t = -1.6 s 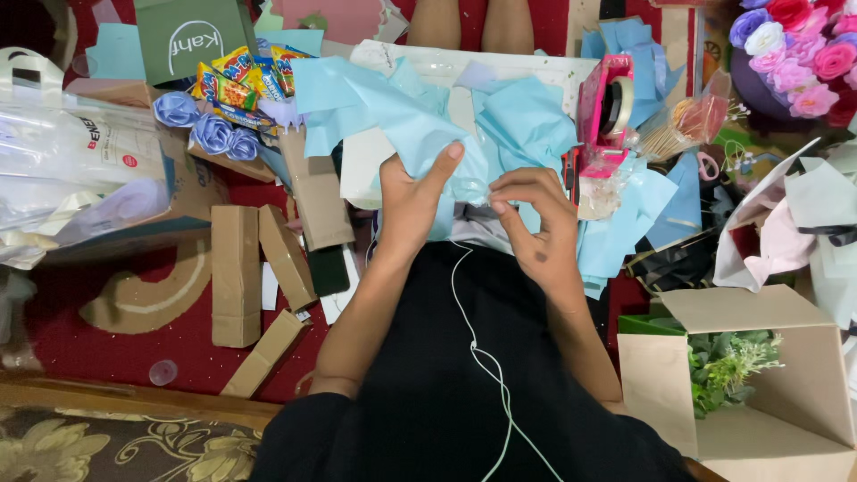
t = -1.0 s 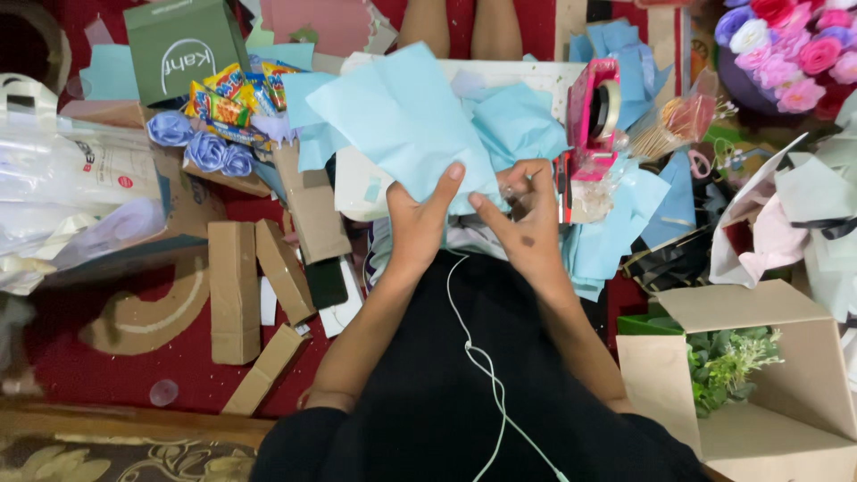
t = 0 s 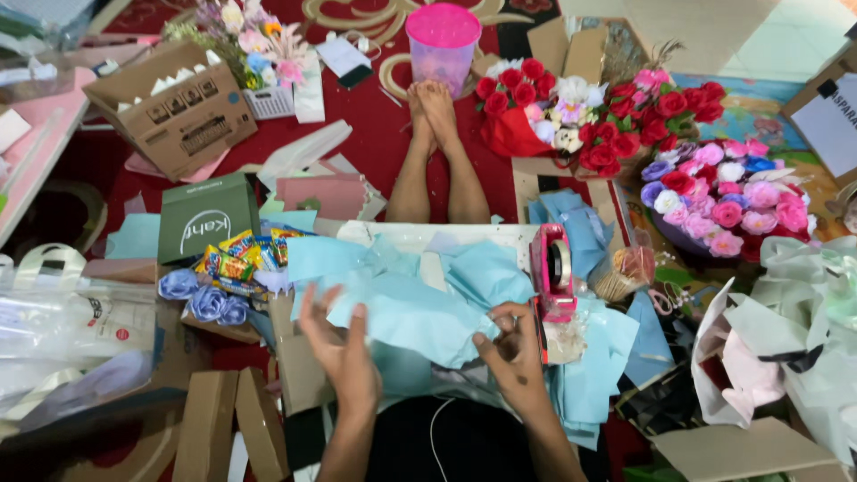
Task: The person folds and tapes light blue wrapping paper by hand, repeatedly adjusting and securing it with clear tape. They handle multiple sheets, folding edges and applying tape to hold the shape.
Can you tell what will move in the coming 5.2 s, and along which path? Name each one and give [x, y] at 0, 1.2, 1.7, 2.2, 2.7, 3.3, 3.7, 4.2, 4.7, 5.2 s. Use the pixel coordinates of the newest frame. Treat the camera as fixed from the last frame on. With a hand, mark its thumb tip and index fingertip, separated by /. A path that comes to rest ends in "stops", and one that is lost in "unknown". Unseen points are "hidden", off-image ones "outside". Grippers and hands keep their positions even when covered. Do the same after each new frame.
light blue wrapping paper sheet: [412, 319] [430, 362] [445, 352] [446, 353] [448, 352] [445, 358] [446, 375] [450, 372] [433, 366] [434, 359]
left hand: [359, 306]/[312, 286] [463, 334]/[466, 330] [462, 310]/[468, 315] [465, 313]/[472, 318] [467, 312]/[475, 319] [467, 319]/[484, 317] [465, 319]/[481, 321] [466, 321]/[481, 323] [439, 318]/[441, 331] [432, 315]/[438, 320]
right hand: [477, 334]/[492, 319] [481, 342]/[499, 275] [470, 318]/[478, 305] [478, 313]/[480, 317] [480, 314]/[484, 312] [481, 316]/[481, 320] [487, 315]/[488, 319] [494, 306]/[496, 310] [639, 316]/[646, 306] [577, 339]/[574, 337]

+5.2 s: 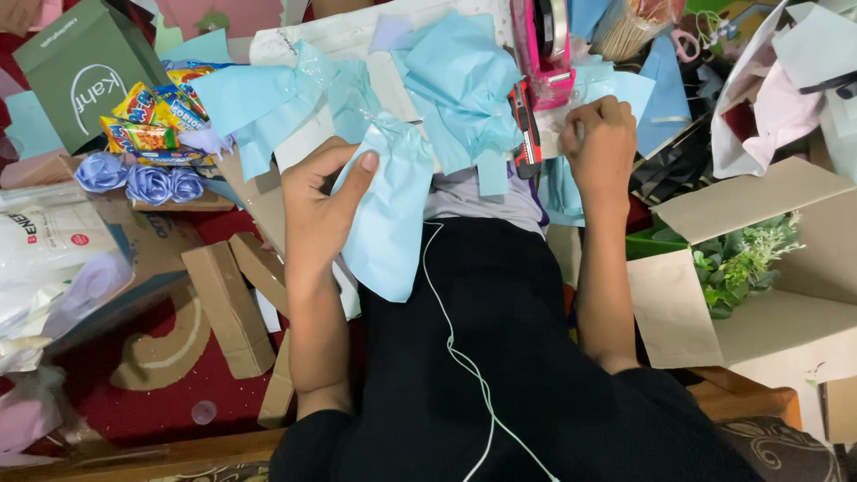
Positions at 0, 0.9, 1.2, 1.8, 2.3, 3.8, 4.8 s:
light blue wrapping paper sheet: [388, 208] [372, 188] [403, 203] [407, 223] [393, 240] [357, 181] [366, 210]
left hand: [371, 152]/[381, 157] [351, 158]/[357, 145] [381, 179]/[396, 177] [393, 171]/[410, 177] [404, 183]/[419, 185] [324, 132]/[337, 136] [341, 146]/[357, 151]
right hand: [577, 127]/[573, 126] [585, 113]/[582, 117] [486, 153]/[473, 125] [448, 159]/[451, 169] [428, 171]/[414, 116] [616, 128]/[644, 101] [569, 118]/[565, 114]

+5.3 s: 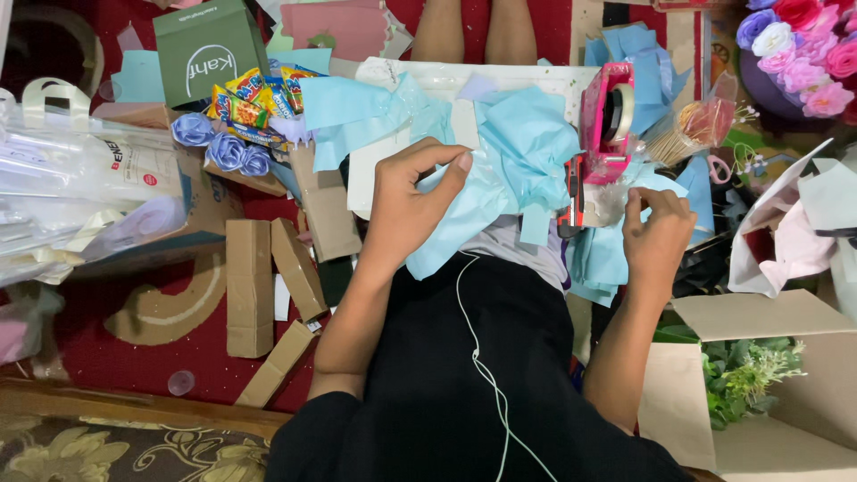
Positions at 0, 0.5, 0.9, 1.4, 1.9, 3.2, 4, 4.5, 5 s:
light blue wrapping paper sheet: [459, 214] [476, 226] [487, 253] [486, 249] [450, 220] [467, 217] [497, 224] [492, 218] [497, 200]
left hand: [464, 155]/[478, 160] [498, 186]/[506, 191] [514, 205]/[519, 204] [512, 191]/[521, 199] [466, 159]/[479, 162] [484, 160]/[491, 163] [499, 150]/[508, 146] [466, 144]/[477, 137] [444, 139]/[451, 144]
right hand: [635, 189]/[635, 193] [587, 197]/[590, 197] [517, 194]/[517, 193] [521, 188]/[521, 189] [561, 219]/[552, 218] [607, 209]/[650, 195] [557, 207]/[538, 168] [521, 217]/[532, 200] [554, 158]/[563, 183]

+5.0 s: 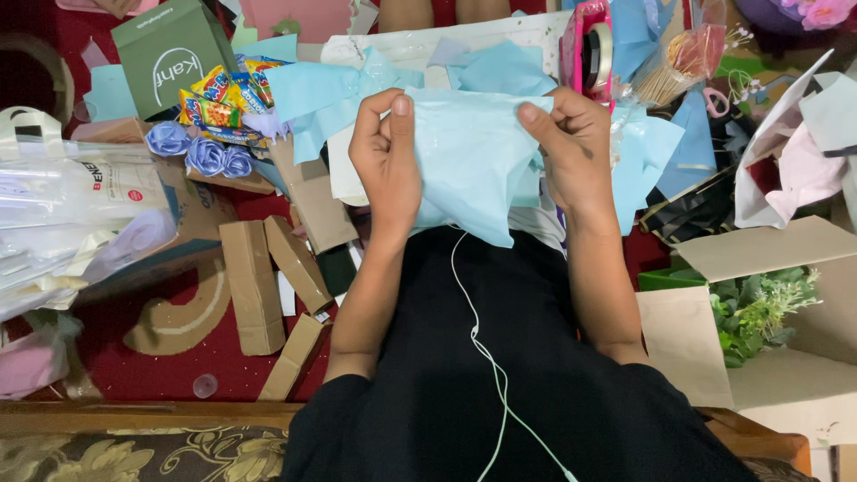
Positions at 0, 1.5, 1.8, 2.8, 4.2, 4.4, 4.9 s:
light blue wrapping paper sheet: [469, 161] [477, 74] [516, 99] [506, 125] [513, 82] [501, 90] [482, 70]
left hand: [401, 102]/[412, 107] [423, 134]/[416, 152] [467, 133]/[464, 168] [434, 149]/[437, 146] [433, 136]/[444, 107] [432, 148]/[427, 122] [439, 150]/[438, 130]
right hand: [524, 107]/[538, 132] [531, 161]/[527, 144] [470, 167]/[479, 142] [536, 141]/[529, 153] [535, 144]/[538, 152] [539, 145]/[533, 151] [471, 223]/[463, 125]

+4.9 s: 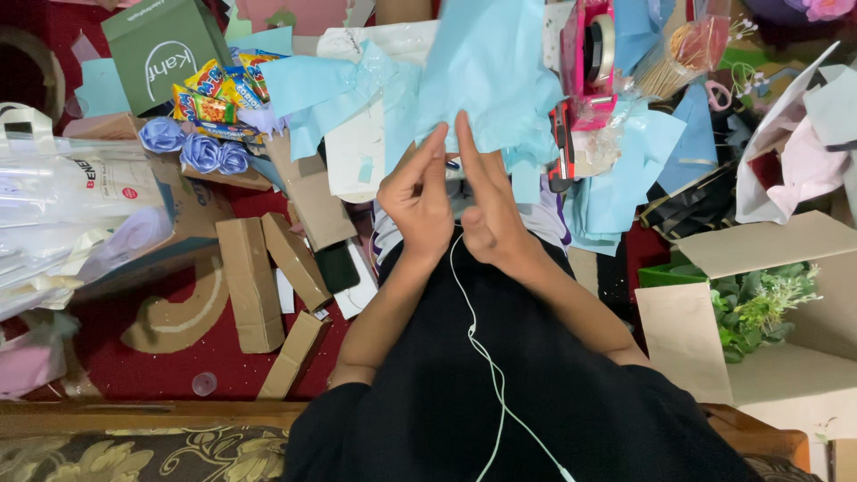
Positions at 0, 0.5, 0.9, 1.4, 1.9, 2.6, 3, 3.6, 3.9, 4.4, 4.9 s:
light blue wrapping paper sheet: [482, 70] [490, 77] [507, 114] [483, 134] [417, 146] [465, 154] [457, 145] [472, 153] [480, 165] [484, 163] [509, 125]
left hand: [439, 152]/[438, 131] [436, 153]/[423, 122] [419, 140]/[363, 88] [523, 229]/[426, 102] [376, 125]/[376, 176] [423, 132]/[408, 179] [398, 107]/[406, 153] [418, 111]/[419, 159] [420, 108]/[424, 158] [426, 91]/[462, 91] [471, 166]/[427, 186]
right hand: [472, 226]/[463, 126] [556, 155]/[534, 89] [516, 133]/[519, 157] [510, 137]/[509, 130] [485, 149]/[484, 174] [541, 113]/[524, 141] [525, 115]/[512, 144] [539, 99]/[522, 131] [556, 100]/[543, 151] [555, 92]/[530, 103] [588, 70]/[580, 121]

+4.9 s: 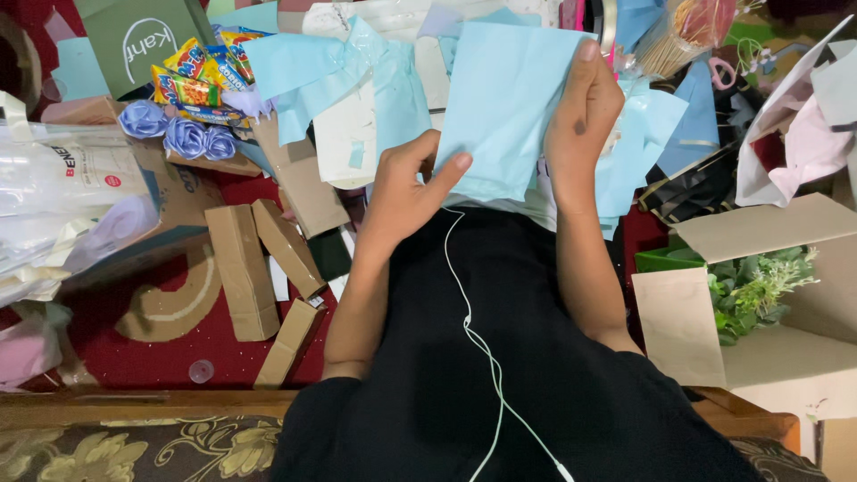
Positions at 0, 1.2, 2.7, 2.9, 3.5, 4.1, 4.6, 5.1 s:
light blue wrapping paper sheet: [506, 110] [486, 98] [764, 128] [746, 146] [762, 163] [692, 155] [735, 151] [644, 128]
left hand: [466, 154]/[420, 175] [411, 138]/[415, 180] [355, 122]/[378, 159] [359, 123]/[383, 157] [363, 125]/[380, 166] [365, 124]/[383, 155] stops
right hand: [591, 49]/[581, 104] [551, 127]/[534, 167] [841, 130]/[811, 141] [822, 136]/[816, 114] [833, 160]/[843, 155] [741, 166]/[742, 153] [777, 172]/[793, 158] [609, 164]/[621, 135]

